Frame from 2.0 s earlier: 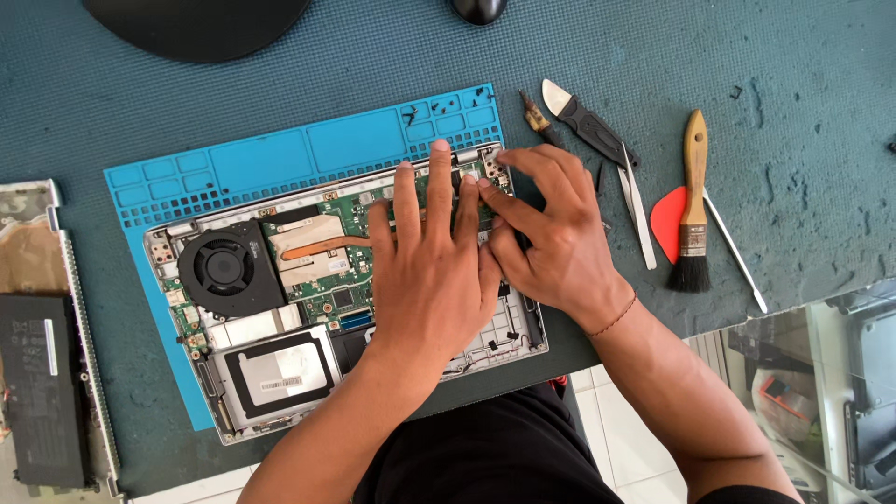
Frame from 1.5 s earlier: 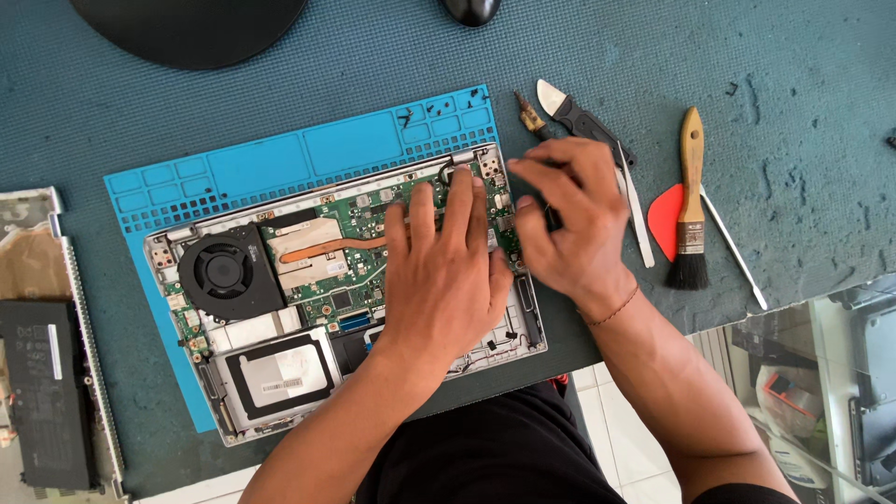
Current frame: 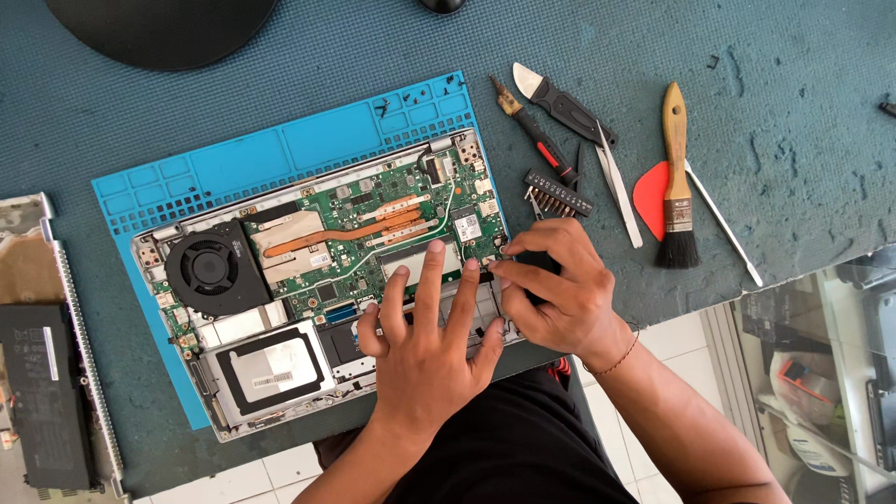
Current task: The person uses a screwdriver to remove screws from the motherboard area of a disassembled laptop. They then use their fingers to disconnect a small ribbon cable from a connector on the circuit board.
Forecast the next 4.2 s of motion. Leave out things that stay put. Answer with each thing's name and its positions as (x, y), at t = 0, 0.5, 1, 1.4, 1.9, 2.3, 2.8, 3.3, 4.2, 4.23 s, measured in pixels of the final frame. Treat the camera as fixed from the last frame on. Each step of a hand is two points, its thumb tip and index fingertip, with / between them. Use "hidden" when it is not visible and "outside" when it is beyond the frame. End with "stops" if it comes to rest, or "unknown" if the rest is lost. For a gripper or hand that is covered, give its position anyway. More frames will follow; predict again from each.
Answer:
left hand: (501, 317)/(471, 264) (502, 323)/(468, 265) (270, 405)/(299, 398) (201, 413)/(199, 397) (230, 391)/(199, 376) (196, 415)/(214, 388) (245, 393)/(250, 405) (403, 320)/(378, 300) (432, 318)/(389, 291) (434, 319)/(391, 292)
right hand: (516, 265)/(496, 271) (517, 257)/(502, 259) (576, 234)/(561, 235) (526, 241)/(552, 287) (500, 242)/(526, 274) (497, 243)/(527, 277) (500, 249)/(517, 269) (475, 265)/(477, 258) (502, 261)/(506, 248) (506, 261)/(511, 248)

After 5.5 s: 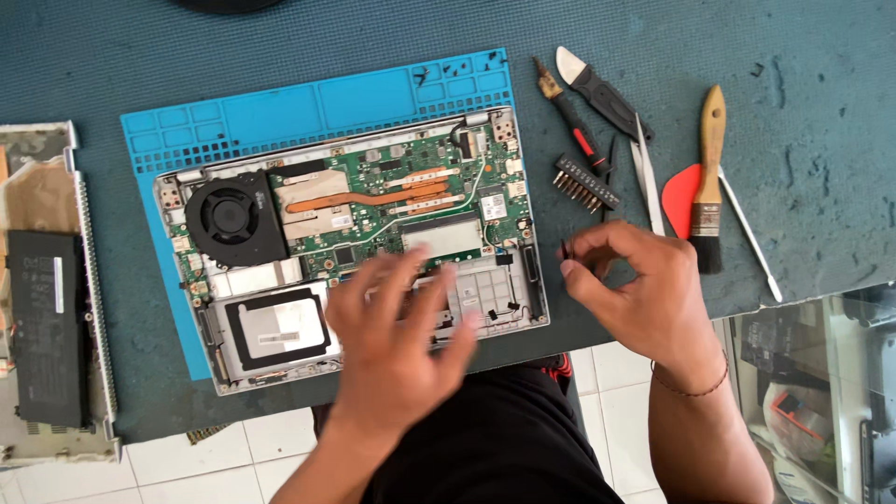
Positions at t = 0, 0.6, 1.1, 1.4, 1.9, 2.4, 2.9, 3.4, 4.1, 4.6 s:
small black precision screwdriver: (566, 253) (444, 269) (440, 266) stops
left hand: (479, 311)/(451, 274) (420, 307)/(408, 285) (412, 299)/(401, 285) (421, 300)/(413, 285) stops
right hand: (570, 263)/(576, 260) (460, 273)/(455, 264) (456, 270)/(452, 264) (456, 268)/(450, 264) (461, 265)/(451, 265) stops

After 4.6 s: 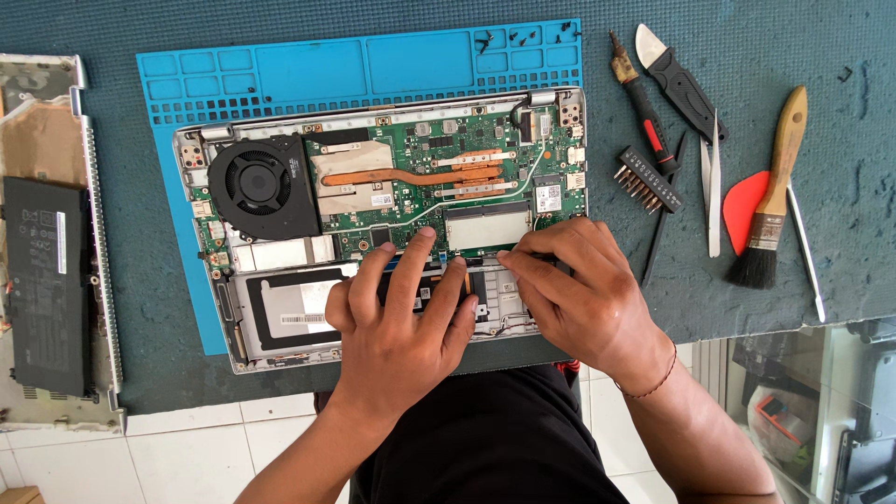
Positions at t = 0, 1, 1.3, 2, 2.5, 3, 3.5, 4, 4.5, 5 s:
small black precision screwdriver: (489, 260) (495, 255) (520, 250) (521, 249) (513, 252) (514, 251) (513, 252) (514, 252) (514, 251) (481, 262)
left hand: (473, 292)/(456, 270) (454, 261)/(446, 258) (452, 253)/(448, 257) (454, 248)/(451, 258) (455, 246)/(454, 252) (454, 255)/(457, 256) (450, 252)/(455, 254) (455, 263)/(459, 268) (441, 274)/(433, 259) (433, 285)/(430, 272)
right hand: (520, 258)/(503, 260) (526, 260)/(514, 260) (548, 252)/(536, 252) (548, 253)/(537, 254) (545, 256)/(528, 258) (539, 254)/(530, 252) (539, 254)/(530, 254) (541, 253)/(531, 253) (541, 256)/(530, 253) (505, 264)/(495, 264)

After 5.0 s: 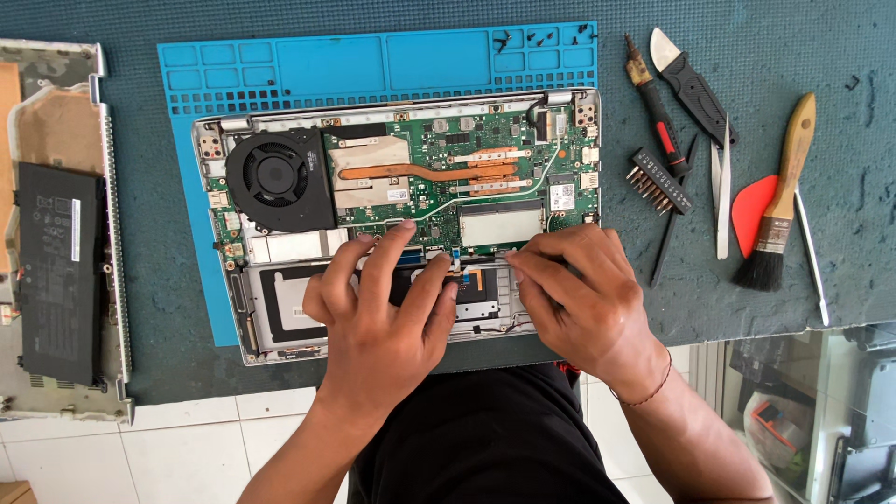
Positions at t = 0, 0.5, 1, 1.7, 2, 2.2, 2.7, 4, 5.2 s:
left hand: (448, 280)/(446, 267) (456, 277)/(448, 259) (442, 282)/(455, 253) (466, 295)/(454, 252) (474, 290)/(450, 252) (469, 290)/(452, 248) (467, 278)/(456, 277) (478, 277)/(452, 269) (477, 282)/(452, 279)

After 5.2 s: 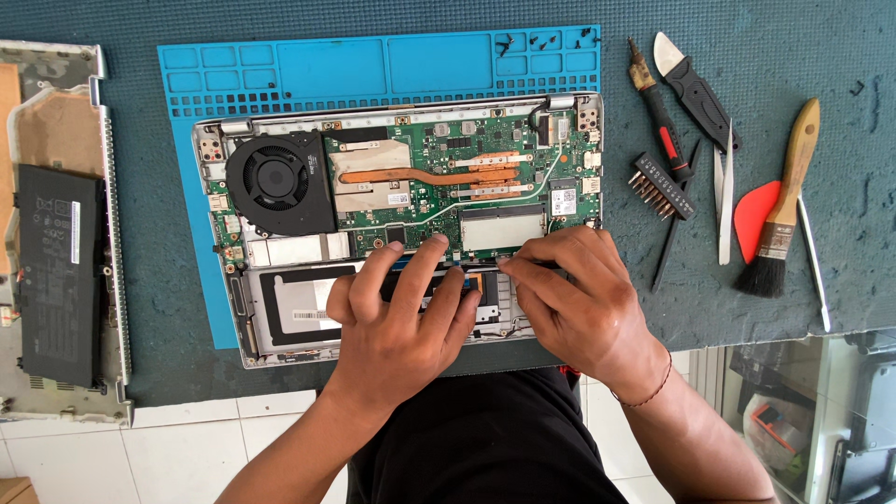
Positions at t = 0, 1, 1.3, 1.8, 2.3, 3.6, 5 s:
small black precision screwdriver: (490, 265) (492, 264) (492, 264) (491, 263) (492, 262) (513, 259) (564, 254)
left hand: (477, 287)/(452, 284) (478, 286)/(456, 269) (479, 288)/(455, 270) (478, 286)/(453, 267) (480, 294)/(452, 267) (452, 253)/(446, 259) (450, 257)/(452, 264)
right hand: (522, 265)/(505, 266) (523, 263)/(506, 268) (521, 266)/(506, 268) (524, 265)/(504, 266) (521, 266)/(506, 267) (540, 261)/(529, 264) (588, 257)/(577, 259)

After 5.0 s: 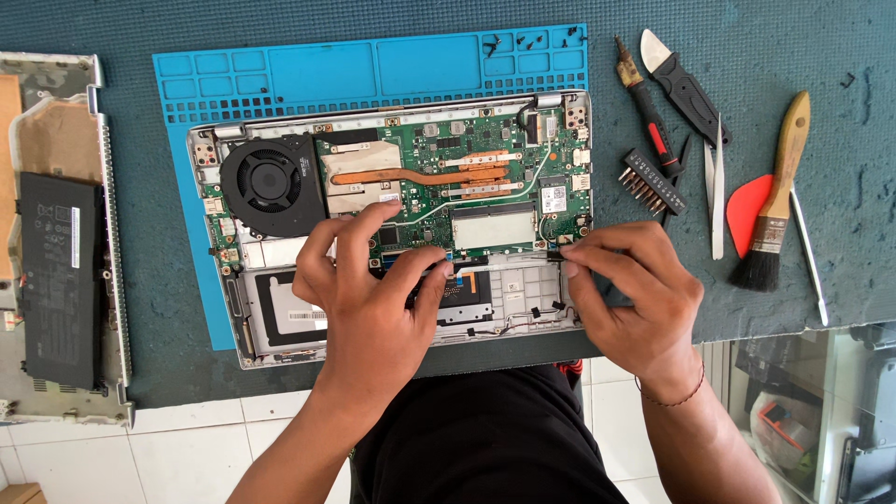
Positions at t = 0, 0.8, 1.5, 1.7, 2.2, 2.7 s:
small black precision screwdriver: (553, 251) (570, 241) (562, 242) stops
left hand: (441, 256)/(442, 262) (445, 272)/(447, 268) (456, 283)/(445, 256) (452, 280)/(431, 257) (439, 272)/(447, 264) (443, 268)/(435, 250)
right hand: (576, 253)/(566, 255) (585, 240)/(585, 245) (581, 240)/(577, 246) stops

